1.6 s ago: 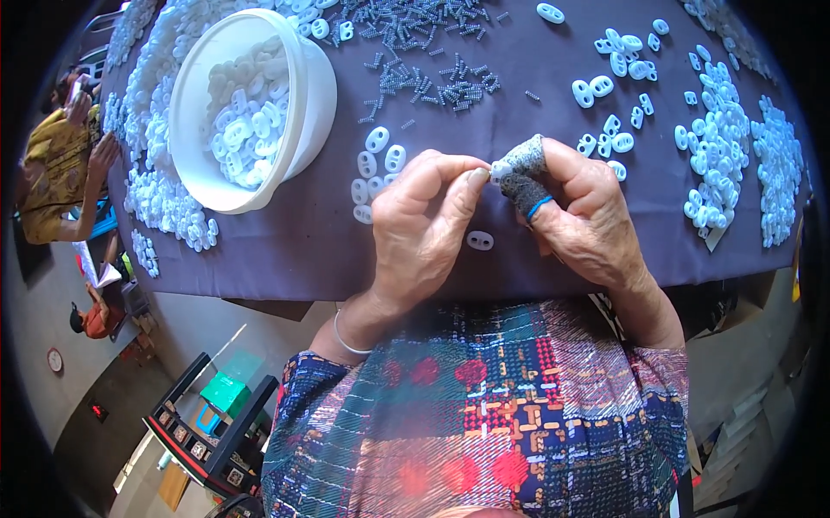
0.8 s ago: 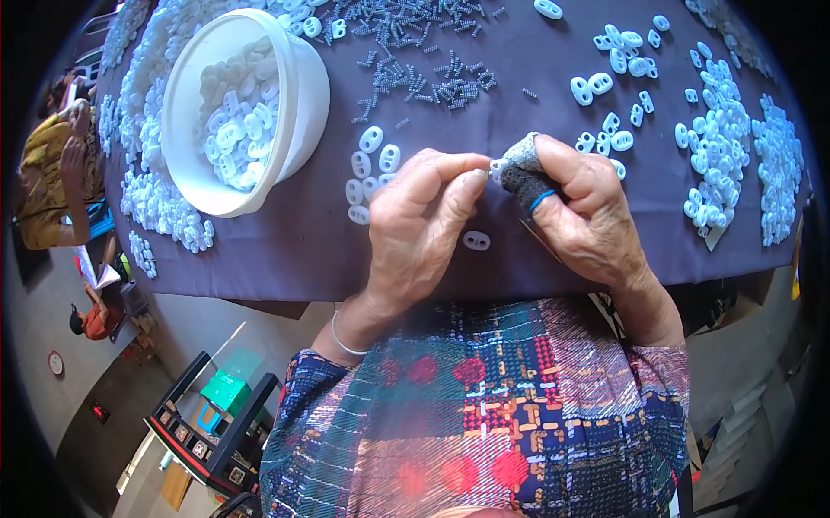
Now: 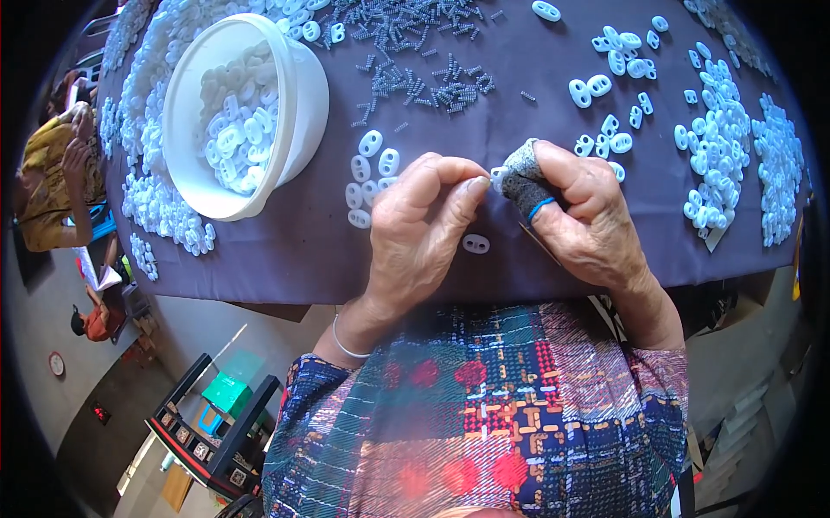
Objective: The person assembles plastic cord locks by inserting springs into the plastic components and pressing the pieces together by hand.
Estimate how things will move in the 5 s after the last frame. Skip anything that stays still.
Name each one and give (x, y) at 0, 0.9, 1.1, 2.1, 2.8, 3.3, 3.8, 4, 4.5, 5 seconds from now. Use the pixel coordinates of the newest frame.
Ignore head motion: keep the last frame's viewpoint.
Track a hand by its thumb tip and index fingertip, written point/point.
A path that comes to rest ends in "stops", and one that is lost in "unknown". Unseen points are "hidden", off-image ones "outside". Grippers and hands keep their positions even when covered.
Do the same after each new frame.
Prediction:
small white plastic cord lock plunger: (499, 175) (487, 164) (497, 167) (505, 180) (497, 192) (496, 197) (494, 202) stops
small metal spring: hidden (478, 167) (486, 171) (489, 180) (483, 191) (484, 198) (486, 203) hidden hidden hidden
white oval cord lock shell: (476, 243) (476, 243) (476, 243) (452, 220) (463, 197) (467, 202) (476, 210) stops
left hand: (479, 185)/(479, 175) (477, 172)/(474, 167) (471, 167)/(480, 157) (453, 226)/(449, 202) (450, 193)/(456, 185) (450, 204)/(455, 188) (463, 208)/(467, 194) stops
right hand: (530, 196)/(526, 184) (524, 182)/(506, 172) (533, 185)/(509, 177) (530, 201)/(517, 183) (531, 210)/(511, 192) (528, 217)/(513, 203) (530, 227)/(516, 207) (529, 225)/(514, 204) (528, 228)/(513, 210) (522, 226)/(512, 212)

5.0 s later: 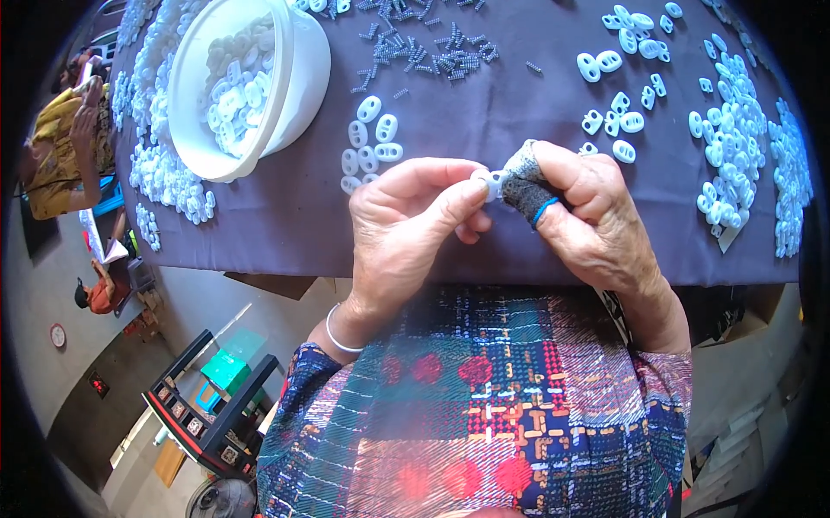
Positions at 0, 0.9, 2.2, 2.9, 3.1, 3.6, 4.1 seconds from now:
small white plastic cord lock plunger: (499, 181) (493, 185) (489, 173) (496, 166) (500, 163) stops
white oval cord lock shell: (486, 185) (481, 186) (466, 184) (460, 184) (464, 188) (478, 183) hidden
left hand: (475, 185)/(477, 168) (476, 193)/(477, 175) (454, 178)/(458, 171) (450, 184)/(452, 172) (456, 188)/(458, 176) (475, 185)/(475, 170) unknown
right hand: (532, 205)/(522, 190) (516, 197)/(508, 190) (546, 167)/(527, 134) (527, 195)/(501, 155) (516, 198)/(505, 160) (530, 174)/(517, 138) (537, 169)/(515, 146)

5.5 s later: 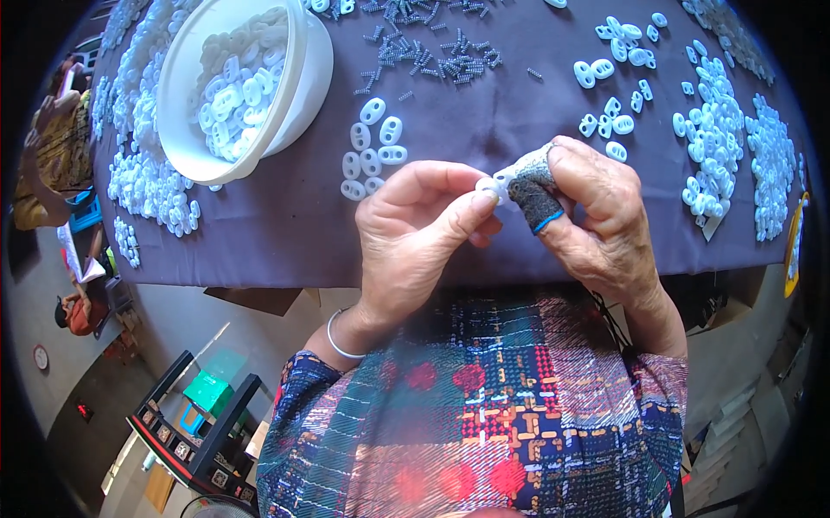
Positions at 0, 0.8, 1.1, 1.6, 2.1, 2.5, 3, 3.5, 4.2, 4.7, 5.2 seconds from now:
small white plastic cord lock plunger: (503, 180) (504, 196) (499, 199) (502, 191) (501, 197) (502, 198) (499, 204) (507, 208) (452, 214) hidden hidden
white oval cord lock shell: (492, 190) (492, 205) (489, 207) (490, 197) (499, 195) (501, 196) (498, 203) (508, 210) (453, 213) hidden hidden
left hand: (484, 199)/(479, 175) (484, 207)/(481, 190) (484, 212)/(477, 195) (485, 201)/(479, 185) (483, 194)/(482, 186) (482, 191)/(486, 190) (488, 199)/(494, 201) (497, 211)/(502, 207) (430, 212)/(428, 203) (362, 131)/(354, 108) (474, 81)/(470, 56)
right hand: (538, 212)/(538, 182) (543, 220)/(543, 197) (540, 222)/(539, 202) (530, 225)/(529, 201) (516, 229)/(519, 188) (518, 225)/(516, 185) (503, 222)/(512, 196) (503, 231)/(518, 206) (520, 239)/(517, 160) (554, 184)/(558, 132) (531, 193)/(524, 150)

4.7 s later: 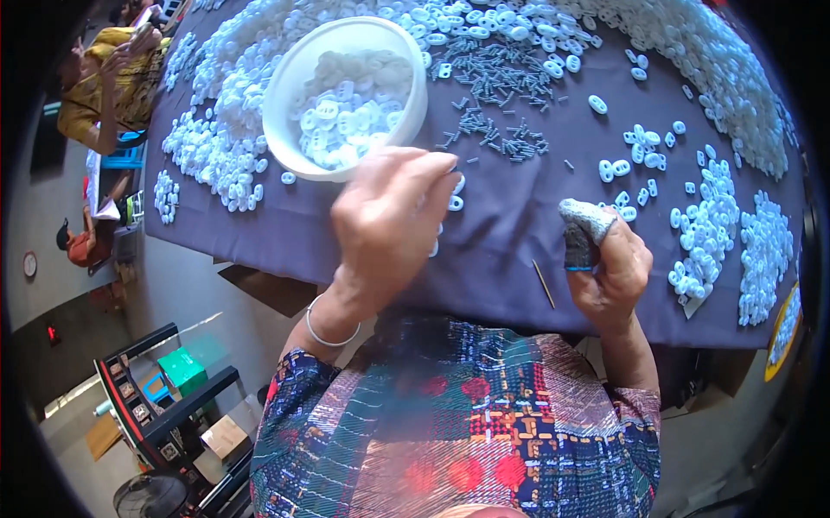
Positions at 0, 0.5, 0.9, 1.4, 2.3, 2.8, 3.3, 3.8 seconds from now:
small white plastic cord lock plunger: (594, 232) (594, 232) (594, 232) (594, 232) (594, 232) (594, 232) (585, 235) (577, 238)
left hand: (445, 176)/(447, 159) (525, 158)/(527, 139) (523, 195)/(526, 186) (517, 216)/(526, 204) (513, 227)/(517, 216) (493, 236)/(494, 217) (497, 234)/(499, 216) (518, 219)/(522, 209)
right hand: (566, 246)/(576, 210) (548, 249)/(551, 218) (537, 275)/(538, 232) (646, 213)/(660, 213) (618, 234)/(628, 204) (601, 260)/(597, 228) (586, 249)/(582, 233) (590, 266)/(590, 231)

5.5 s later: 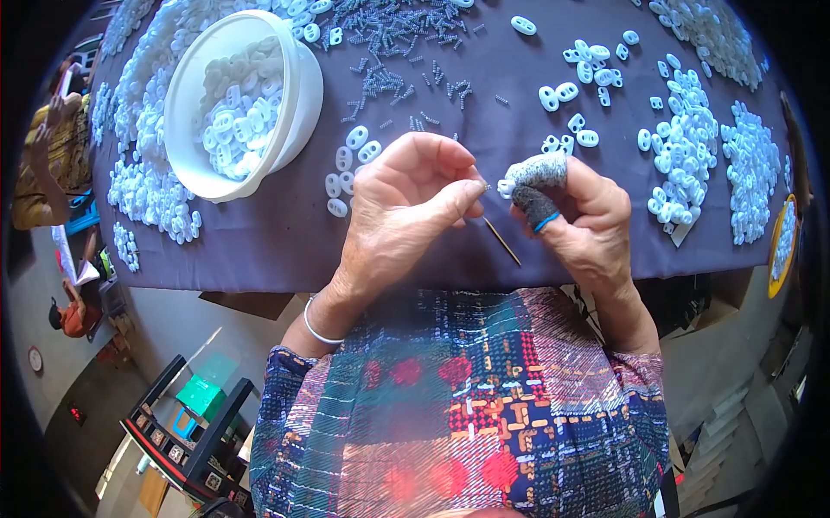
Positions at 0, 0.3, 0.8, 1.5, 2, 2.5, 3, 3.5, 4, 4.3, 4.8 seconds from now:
small white plastic cord lock plunger: (506, 188) (509, 192) (498, 189) (491, 183) (483, 183) (493, 180) (491, 181) (502, 187) stops
left hand: (478, 190)/(468, 162) (480, 193)/(467, 165) (481, 193)/(468, 164) (476, 194)/(467, 164) (466, 190)/(458, 162) (470, 189)/(457, 162) (482, 188)/(476, 184) (475, 193)/(483, 180) (479, 205)/(479, 192) (490, 209)/(485, 199) (493, 212)/(481, 198)
right hand: (527, 204)/(519, 175) (534, 200)/(524, 178) (521, 206)/(508, 184) (519, 210)/(504, 184) (506, 192)/(494, 186) (523, 197)/(505, 185) (521, 195)/(505, 188) (520, 177)/(507, 192) (517, 197)/(504, 203) (522, 208)/(513, 199) (518, 211)/(515, 202)

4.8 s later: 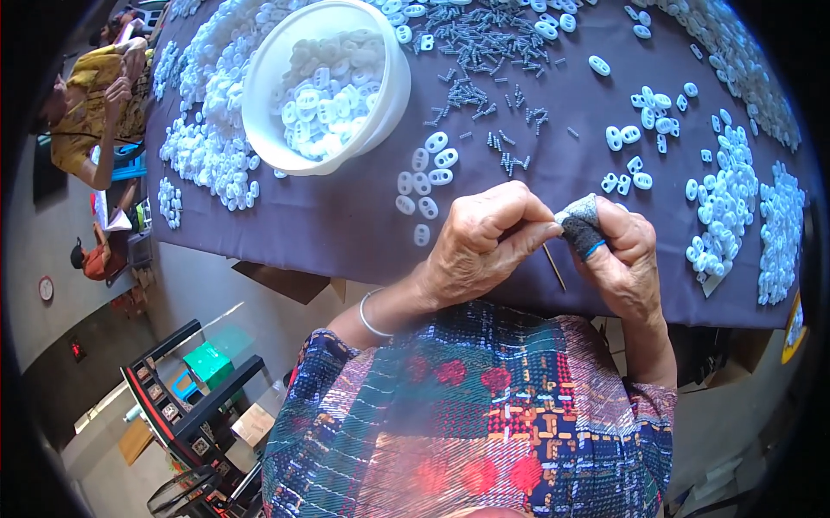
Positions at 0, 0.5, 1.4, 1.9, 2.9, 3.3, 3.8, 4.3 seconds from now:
small white plastic cord lock plunger: (560, 218) (560, 210) (557, 211) (558, 213) (542, 219) (534, 220) stops
small metal spring: hidden (549, 211) (547, 212) (549, 213) (533, 222) hidden hidden hidden
white oval cord lock shell: (446, 158) (452, 152) (492, 192) (492, 203) (520, 222) (524, 224) (526, 219) (527, 218)
left hand: (550, 234)/(542, 220) (443, 160)/(430, 153) (477, 196)/(480, 188) (487, 210)/(494, 197) (507, 219)/(510, 205) (512, 220)/(512, 208) stops
right hand: (572, 237)/(571, 229) (577, 224)/(567, 215) (573, 227)/(562, 214) (573, 230)/(567, 217) (559, 237)/(555, 227) (549, 231)/(551, 228) (546, 221)/(550, 227) (546, 221)/(548, 230)

